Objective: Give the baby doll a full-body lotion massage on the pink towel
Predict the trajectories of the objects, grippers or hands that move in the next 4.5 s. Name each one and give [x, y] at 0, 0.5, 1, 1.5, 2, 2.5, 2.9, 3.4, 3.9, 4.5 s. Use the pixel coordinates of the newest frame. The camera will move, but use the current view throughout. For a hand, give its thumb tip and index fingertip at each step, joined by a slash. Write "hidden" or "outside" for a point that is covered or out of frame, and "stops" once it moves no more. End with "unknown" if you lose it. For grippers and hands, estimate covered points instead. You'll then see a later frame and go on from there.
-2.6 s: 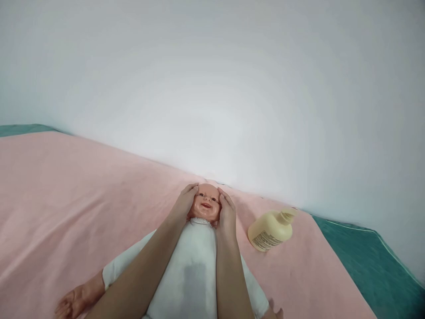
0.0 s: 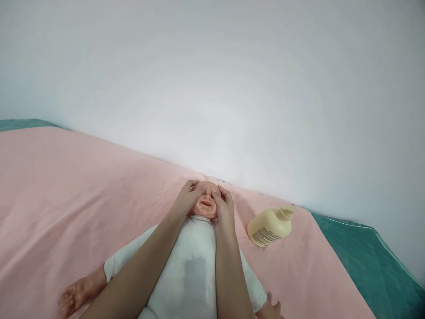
left hand: [205, 185]/[200, 182] [198, 183]/[200, 180] [207, 185]/[201, 181] [202, 183]/[201, 181] [201, 180]/[202, 182] [205, 184]/[200, 182] [201, 183]/[201, 180] [197, 180]/[197, 180] [204, 207]/[196, 187] [200, 204]/[193, 185]
right hand: [214, 188]/[217, 186] [217, 190]/[218, 185] [214, 188]/[218, 185] [217, 189]/[218, 185] [217, 187]/[217, 185] [215, 188]/[217, 186] [219, 191]/[217, 185] [224, 190]/[220, 186] [213, 208]/[223, 194] [211, 208]/[223, 192]

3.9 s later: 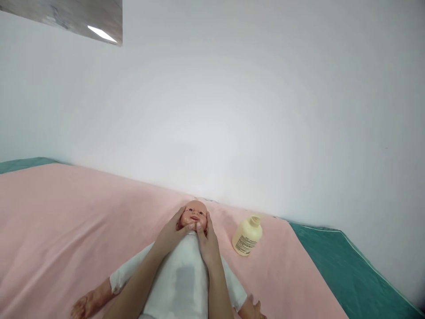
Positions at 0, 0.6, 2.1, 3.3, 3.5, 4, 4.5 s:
left hand: [193, 223]/[186, 207] [189, 221]/[184, 205] [185, 216]/[182, 205] [186, 217]/[185, 204] [186, 215]/[184, 204] [192, 222]/[185, 204] unknown

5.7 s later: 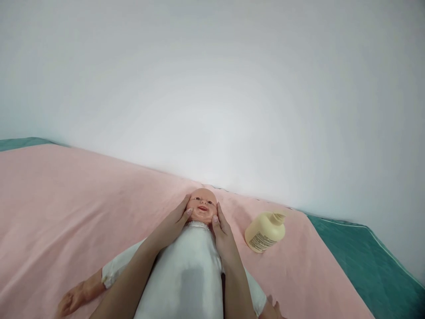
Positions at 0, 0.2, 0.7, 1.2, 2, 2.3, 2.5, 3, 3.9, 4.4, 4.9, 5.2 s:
left hand: [192, 205]/[188, 193] [195, 209]/[189, 194] [197, 214]/[191, 193] [192, 204]/[189, 193] [196, 211]/[189, 193] [191, 204]/[189, 192] [190, 204]/[190, 193] [213, 209]/[212, 220] [280, 204]/[278, 212] unknown
right hand: [215, 212]/[218, 201] [208, 213]/[218, 201] [207, 214]/[218, 201] [213, 211]/[219, 201] [209, 213]/[219, 201] [214, 211]/[219, 201] [217, 210]/[218, 202] [285, 222]/[279, 205] [288, 227]/[286, 207] unknown

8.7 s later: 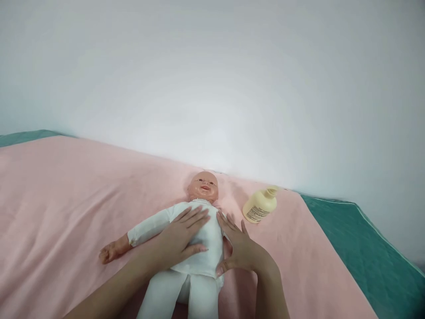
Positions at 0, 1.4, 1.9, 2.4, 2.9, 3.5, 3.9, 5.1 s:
left hand: [205, 249]/[212, 217] [176, 208]/[182, 198] [205, 256]/[220, 246] [199, 226]/[198, 202] [180, 208]/[184, 200] [177, 207]/[182, 201] [178, 206]/[183, 201] [143, 254]/[151, 239]
right hand: [211, 270]/[218, 212] [195, 250]/[206, 208] [211, 266]/[218, 212] [212, 267]/[219, 212] [179, 309]/[183, 229] [181, 251]/[186, 214] [198, 256]/[210, 209] [211, 273]/[213, 238]

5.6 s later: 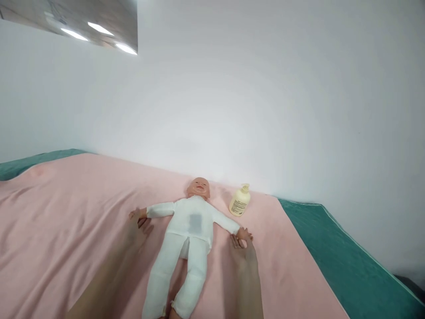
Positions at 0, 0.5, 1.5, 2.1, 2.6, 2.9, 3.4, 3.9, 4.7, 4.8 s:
left hand: [140, 207]/[146, 213] [150, 194]/[151, 198] [187, 225]/[191, 223] [143, 201]/[142, 199] [181, 215]/[184, 207] [186, 220]/[197, 207] [164, 200]/[159, 194] [142, 199]/[145, 200] [187, 220]/[194, 219] [187, 222]/[194, 221]

